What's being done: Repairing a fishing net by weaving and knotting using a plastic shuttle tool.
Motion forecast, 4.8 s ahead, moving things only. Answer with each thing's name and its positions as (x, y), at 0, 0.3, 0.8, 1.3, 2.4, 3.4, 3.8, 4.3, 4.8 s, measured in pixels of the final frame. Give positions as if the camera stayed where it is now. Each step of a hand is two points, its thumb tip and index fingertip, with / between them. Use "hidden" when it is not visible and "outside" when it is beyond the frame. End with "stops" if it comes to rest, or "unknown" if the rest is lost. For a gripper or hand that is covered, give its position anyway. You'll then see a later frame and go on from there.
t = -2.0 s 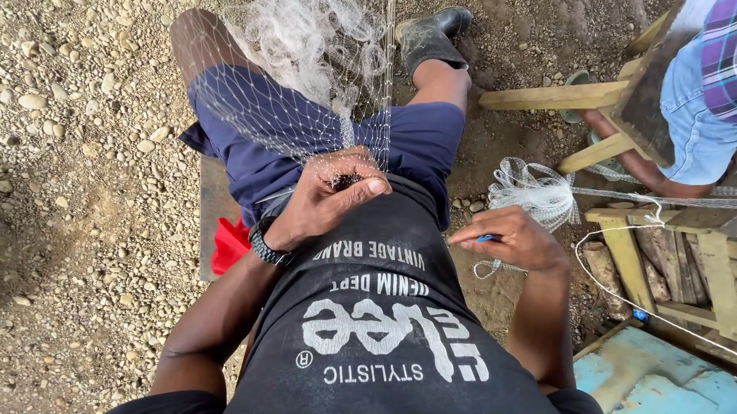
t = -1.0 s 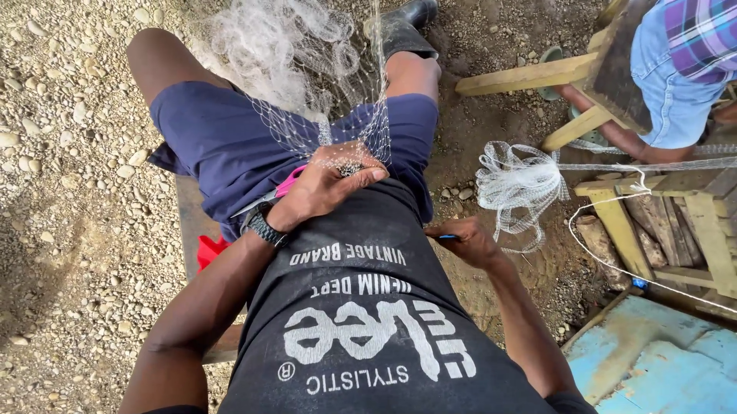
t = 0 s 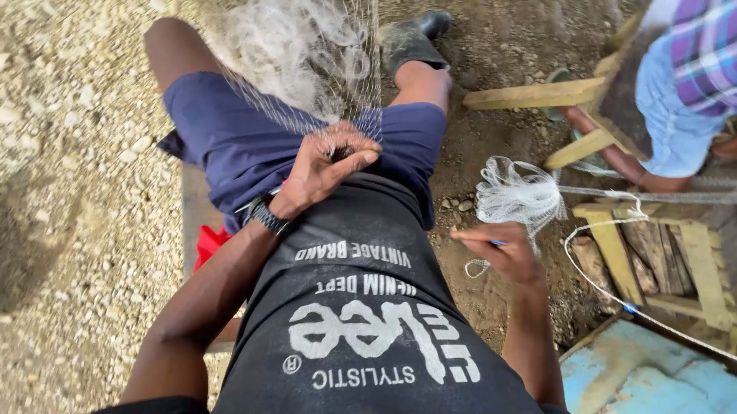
blue plastic netting shuttle: (497, 243) (400, 311) (380, 152) (367, 169) (464, 239) (527, 292) (603, 318) (573, 238) (510, 215)
white mesh fishing net: (305, 71) (288, 72) (280, 88) (284, 89) (268, 85) (270, 86) (285, 88) (269, 79) (243, 66)
left hand: (379, 157)/(380, 149) (360, 154)/(357, 139) (323, 152)/(358, 189) (329, 156)/(361, 195) (340, 159)/(349, 169) (344, 167)/(344, 177) (356, 174)/(356, 184) (331, 155)/(335, 158) (284, 122)/(290, 113)
right hand: (467, 246)/(451, 237) (407, 331)/(355, 280) (388, 146)/(385, 138) (378, 160)/(372, 150) (453, 243)/(441, 210) (494, 281)/(495, 261) (552, 281)/(559, 266) (531, 215)/(531, 207) (480, 203)/(477, 196)

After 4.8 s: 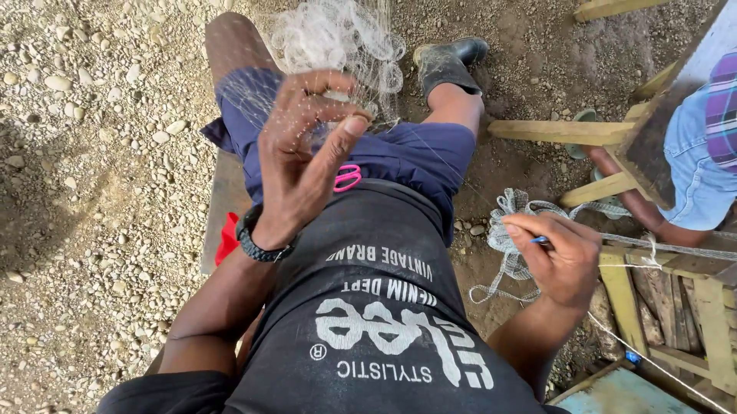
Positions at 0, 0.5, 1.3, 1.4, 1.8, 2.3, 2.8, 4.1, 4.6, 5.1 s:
blue plastic netting shuttle: (540, 240) (511, 222) (499, 217) (508, 233) (518, 251) (549, 277) (545, 274) (427, 343) (437, 100) (438, 104)
white mesh fishing net: (328, 67) (317, 67) (296, 82) (295, 80) (289, 81) (290, 83) (294, 78) (302, 79) (290, 87) (291, 88)
left hand: (355, 122)/(360, 115) (347, 110)/(364, 95) (365, 161)/(363, 150) (355, 151)/(357, 141) (350, 146)/(351, 139) (354, 150)/(343, 144) (360, 150)/(347, 142) (355, 151)/(355, 158) (332, 155)/(356, 180) (332, 154)/(360, 180)
right hand: (510, 225)/(509, 218) (484, 214)/(482, 204) (476, 210)/(466, 209) (479, 225)/(467, 221) (485, 241)/(472, 238) (500, 271)/(497, 256) (504, 272)/(494, 256) (464, 377)/(373, 306) (393, 105)/(402, 109) (406, 115)/(408, 112)

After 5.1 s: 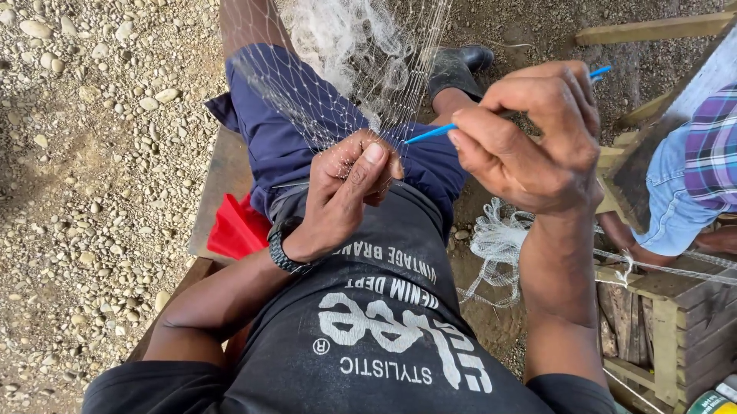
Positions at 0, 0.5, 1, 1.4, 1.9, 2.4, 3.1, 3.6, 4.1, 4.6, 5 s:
blue plastic netting shuttle: (495, 109) (488, 111) (413, 153) (703, 327) (499, 243) (499, 245) (453, 217) (467, 261) (482, 232) (442, 233) (504, 168)
white mesh fishing net: (343, 71) (341, 72) (346, 72) (349, 62) (347, 61) (343, 60) (332, 57) (349, 61) (341, 59) stops
left hand: (377, 147)/(397, 176) (375, 146)/(395, 174) (378, 154)/(383, 180) (388, 149)/(398, 157) (397, 148)/(392, 139) (389, 142)/(384, 125) (359, 140)/(360, 135) (387, 148)/(389, 128) (364, 131)/(373, 124) (383, 144)/(387, 134) (384, 141)/(389, 131)
right hand: (460, 116)/(461, 113) (448, 115)/(452, 115) (380, 179)/(405, 172) (658, 343)/(675, 275) (483, 230)/(467, 219) (476, 229)/(460, 219) (433, 214)/(416, 202) (447, 255)/(433, 231) (474, 236)/(446, 211) (449, 238)/(409, 216) (474, 167)/(467, 163)

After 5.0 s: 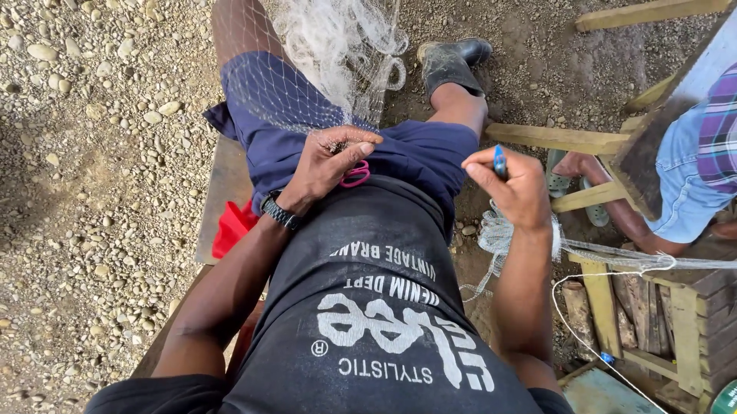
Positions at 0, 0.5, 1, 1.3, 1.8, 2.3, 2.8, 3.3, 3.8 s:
blue plastic netting shuttle: (500, 163) (451, 216) (446, 117) (427, 139) (387, 174) (474, 265) (577, 214) (501, 241) (470, 243)
white mesh fishing net: (329, 64) (342, 61) (339, 68) (337, 70) (342, 74) (342, 68) (339, 70) (346, 65) (352, 66)
left hand: (376, 143)/(381, 133) (382, 147)/(379, 137) (366, 137)/(386, 147) (372, 142)/(390, 156) (386, 159)/(386, 179) (384, 139)/(397, 147) (390, 156)/(396, 143) (389, 148)/(394, 142) (395, 149)/(398, 146)
right hand: (469, 164)/(462, 161) (439, 227)/(410, 207) (447, 132)/(441, 109) (424, 141)/(425, 130) (393, 177)/(388, 157) (475, 291)/(468, 291) (556, 211)/(549, 177) (493, 228)/(478, 217) (461, 235)/(448, 226)

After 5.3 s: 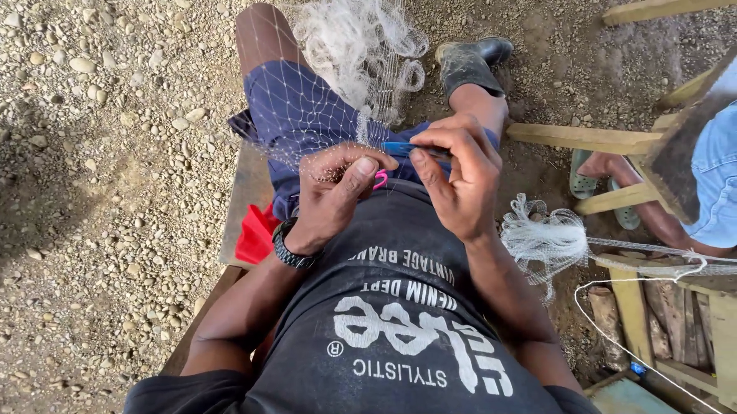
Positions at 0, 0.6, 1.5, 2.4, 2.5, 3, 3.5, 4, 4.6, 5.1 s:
blue plastic netting shuttle: (417, 149) (398, 141) (592, 213) (499, 163) (455, 152) (420, 155) (420, 154) (418, 157) stops
left hand: (376, 155)/(393, 157) (381, 153)/(392, 152) (380, 146)/(396, 144) (360, 148)/(387, 171) (362, 151)/(390, 172) (372, 154)/(398, 174) (387, 156)/(404, 173) (381, 160)/(397, 179) stops
right hand: (422, 141)/(416, 135) (402, 144)/(396, 111) (573, 210)/(575, 186) (486, 181)/(486, 155) (458, 160)/(458, 140) (425, 150)/(420, 140) (423, 150)/(423, 140) (423, 157)/(422, 147) stops

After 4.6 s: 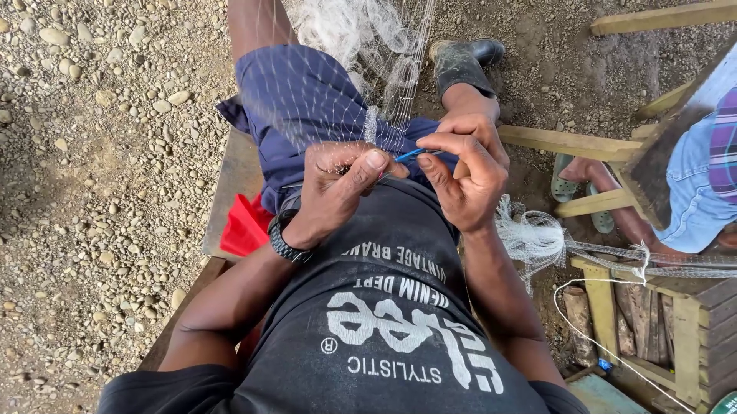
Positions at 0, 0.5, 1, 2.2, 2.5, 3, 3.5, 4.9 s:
blue plastic netting shuttle: (419, 152) (417, 149) (419, 152) (412, 158) (392, 170) (523, 318) (498, 210) (437, 144)
left hand: (383, 152)/(399, 174) (386, 151)/(400, 175) (390, 149)/(401, 177) (391, 152)/(383, 196) (381, 153)/(379, 188) (393, 156)/(416, 162) (403, 166)/(415, 162) (370, 160)/(398, 173)
right hand: (425, 152)/(424, 141) (424, 150)/(422, 141) (424, 151)/(422, 141) (415, 172)/(419, 143) (387, 174)/(381, 158) (506, 302)/(523, 335) (473, 215)/(487, 189) (397, 153)/(391, 153)

